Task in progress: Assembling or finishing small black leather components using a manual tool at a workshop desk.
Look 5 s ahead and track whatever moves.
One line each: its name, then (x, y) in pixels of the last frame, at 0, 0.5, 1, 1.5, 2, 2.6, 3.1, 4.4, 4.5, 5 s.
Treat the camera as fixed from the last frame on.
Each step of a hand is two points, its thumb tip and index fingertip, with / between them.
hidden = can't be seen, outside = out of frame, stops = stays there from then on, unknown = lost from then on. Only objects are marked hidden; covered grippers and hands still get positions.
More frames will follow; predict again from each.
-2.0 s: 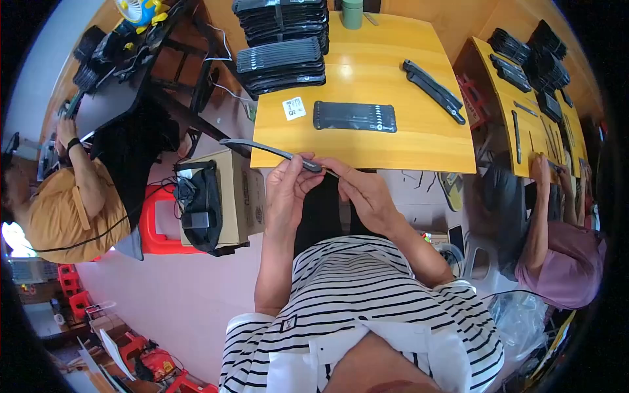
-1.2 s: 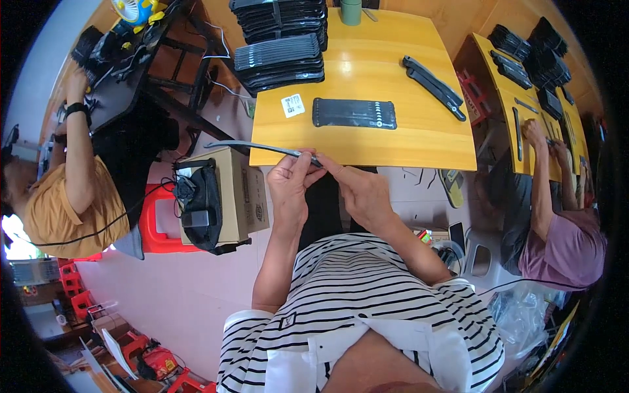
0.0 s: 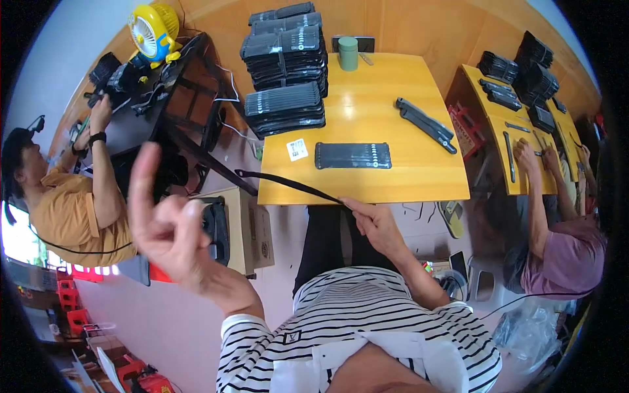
black strap with white logo: (292, 184) (305, 173) (280, 174) (284, 165) (274, 175) (279, 196) (307, 204) (332, 213) (334, 218) (312, 207)
left hand: (195, 199)/(144, 150) (257, 65)/(261, 51) (333, 199)/(327, 200) (320, 201)/(317, 206) (310, 204)/(310, 208) (305, 227)/(302, 232) (312, 246)/(306, 249) (319, 241)/(317, 245) (319, 241)/(317, 245) (328, 234)/(325, 243)
right hand: (358, 211)/(344, 197) (360, 207)/(351, 193) (345, 204)/(335, 193) (338, 212)/(325, 197) (331, 214)/(315, 201) (313, 231)/(316, 224) (320, 249)/(329, 244) (334, 241)/(336, 244) (333, 240)/(336, 247) (333, 233)/(337, 242)

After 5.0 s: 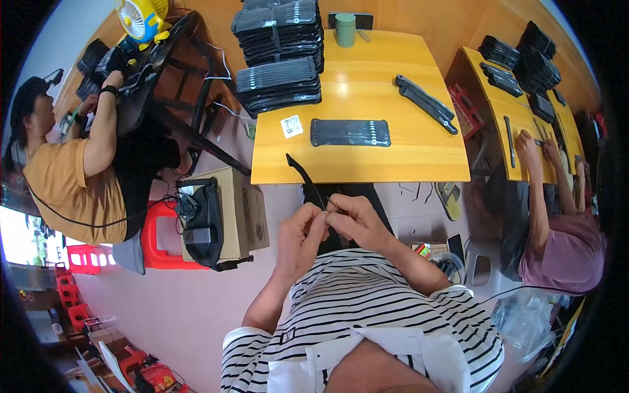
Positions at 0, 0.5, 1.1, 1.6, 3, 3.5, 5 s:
black strap with white logo: (310, 185) (328, 213) (250, 219) (161, 243) (272, 164) (271, 158) (271, 158)
black strap with white logo: hidden hidden (360, 204) (427, 212) (402, 219) (364, 208) (349, 150)
yellow-handled screwdriver: hidden (352, 222) (422, 209) (450, 211) (438, 218) hidden (401, 146)
left hand: (325, 215)/(323, 225) (323, 206)/(323, 222) (190, 218)/(188, 234) (147, 241)/(153, 249) (291, 180)/(302, 182) (353, 206)/(377, 234) (312, 143)/(311, 144)
right hand: (330, 214)/(335, 223) (338, 206)/(348, 217) (414, 189)/(421, 197) (443, 194)/(448, 200) (428, 202)/(434, 207) (396, 237)/(401, 231) (386, 149)/(389, 154)

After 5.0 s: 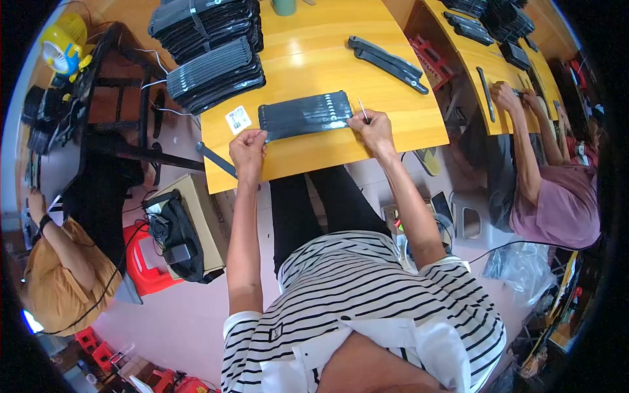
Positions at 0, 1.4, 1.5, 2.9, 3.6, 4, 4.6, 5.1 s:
yellow-handled screwdriver: (366, 116) (364, 113) (363, 113) (363, 113) (360, 114) (360, 109) (332, 78) (342, 78)
left hand: (264, 132)/(263, 133) (266, 130)/(263, 133) (266, 129)/(263, 133) (264, 128)/(261, 133) (265, 130)/(260, 134) (262, 130)/(257, 135) (304, 114)/(280, 93) (268, 114)/(252, 100)
right hand: (349, 122)/(353, 126) (350, 117)/(355, 121) (350, 117)/(355, 122) (353, 116)/(355, 121) (353, 116)/(356, 120) (351, 114)/(355, 119) (333, 85)/(338, 81) (337, 84)/(345, 78)

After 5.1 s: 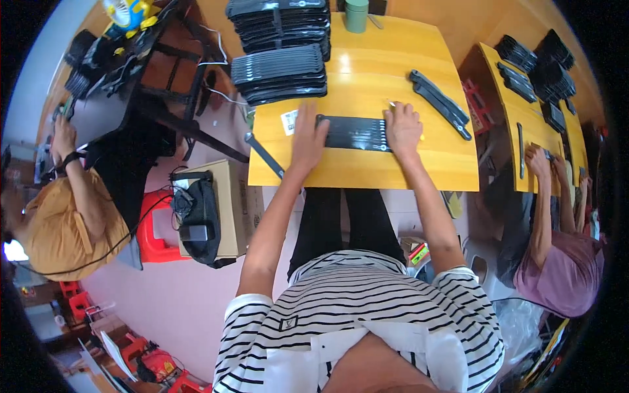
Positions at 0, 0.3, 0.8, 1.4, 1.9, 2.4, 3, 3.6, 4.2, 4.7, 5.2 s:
black strap with white logo: (266, 157) (273, 165) (310, 187) (349, 169) (355, 148) (356, 148) (356, 149) (356, 147) hidden hidden hidden
sheet of overlapped black straps: (354, 133) (354, 133) (354, 133) (354, 133) (354, 133) (354, 133) (354, 133) (354, 133) (354, 133) (355, 134) (370, 139)
yellow-handled screwdriver: (397, 107) (400, 119) (404, 141) (409, 170) (405, 148) (404, 147) (405, 144) (407, 138) (412, 123) stops
left hand: (324, 124)/(310, 106) (245, 137)/(235, 136) (290, 177)/(286, 172) (310, 161)/(310, 157) (314, 140)/(312, 142) (315, 141)/(312, 143) (314, 141)/(308, 141) (314, 139)/(307, 139) (309, 116)/(299, 129) (321, 112)/(309, 124) (351, 118)/(343, 130)
right hand: (391, 112)/(400, 108) (386, 142)/(388, 144) (313, 196)/(316, 182) (389, 176)/(391, 177) (393, 148)/(398, 152) (395, 146)/(400, 150) (396, 146)/(399, 149) (393, 144)/(400, 146) (409, 126)/(413, 129) (412, 128)/(412, 127) (414, 128)/(416, 130)

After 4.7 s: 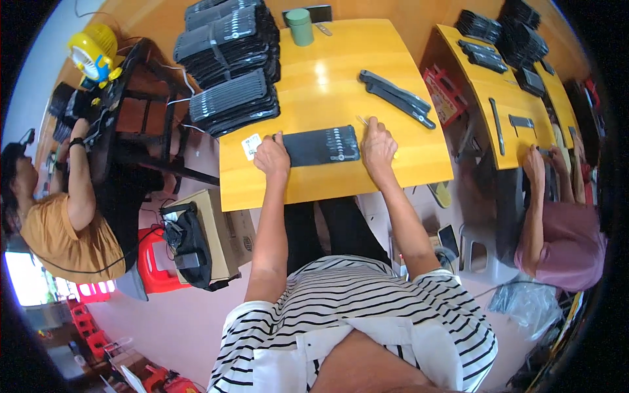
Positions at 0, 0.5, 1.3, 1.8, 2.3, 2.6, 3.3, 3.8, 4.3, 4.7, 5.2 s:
sheet of overlapped black straps: (318, 146) (322, 150) (254, 164) (274, 172) (286, 144) (260, 197) (258, 179) (225, 95) (235, 94) (228, 91) (233, 94)
yellow-handled screwdriver: (367, 124) (372, 125) (371, 131) (386, 139) stops
left hand: (281, 131)/(273, 145) (298, 135)/(294, 147) (201, 174)/(214, 188) (220, 168)/(236, 168) (203, 179)/(229, 177) (244, 186)/(258, 177) (214, 183)/(214, 173) (194, 104)/(191, 104) (203, 104)/(197, 104) (211, 85)/(207, 81) (240, 96)/(231, 81)
right hand: (372, 129)/(373, 128) (376, 129)/(378, 130) (376, 135)/(376, 119) (311, 114)/(305, 134) (331, 109)/(333, 125) (295, 244)/(289, 219) (304, 153)/(312, 163) (265, 71)/(270, 66) (268, 75)/(275, 63) (251, 75)/(250, 68) (252, 98)/(245, 81)

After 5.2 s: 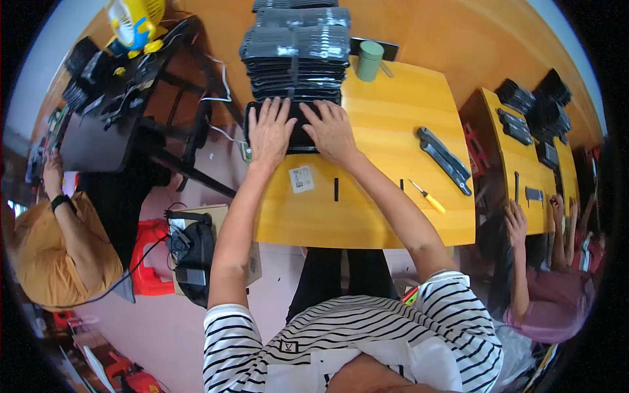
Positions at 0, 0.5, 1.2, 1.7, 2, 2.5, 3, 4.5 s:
bundle of black straps: (444, 159) (440, 152) (381, 206) (366, 222) (368, 228) (388, 235) (400, 227) (371, 284)
left hand: (293, 119)/(286, 99) (284, 111)/(276, 91) (357, 224)/(362, 215) (365, 238)/(361, 224) (366, 249)/(365, 234) (379, 256)/(379, 237) (383, 276)/(379, 264) (354, 318)/(354, 315)
right hand: (307, 126)/(305, 105) (427, 148)/(441, 127) (377, 229)/(384, 206) (359, 253)/(364, 232) (362, 262)/(364, 234) (381, 267)/(379, 238) (384, 272)/(388, 231) (398, 304)/(388, 277)

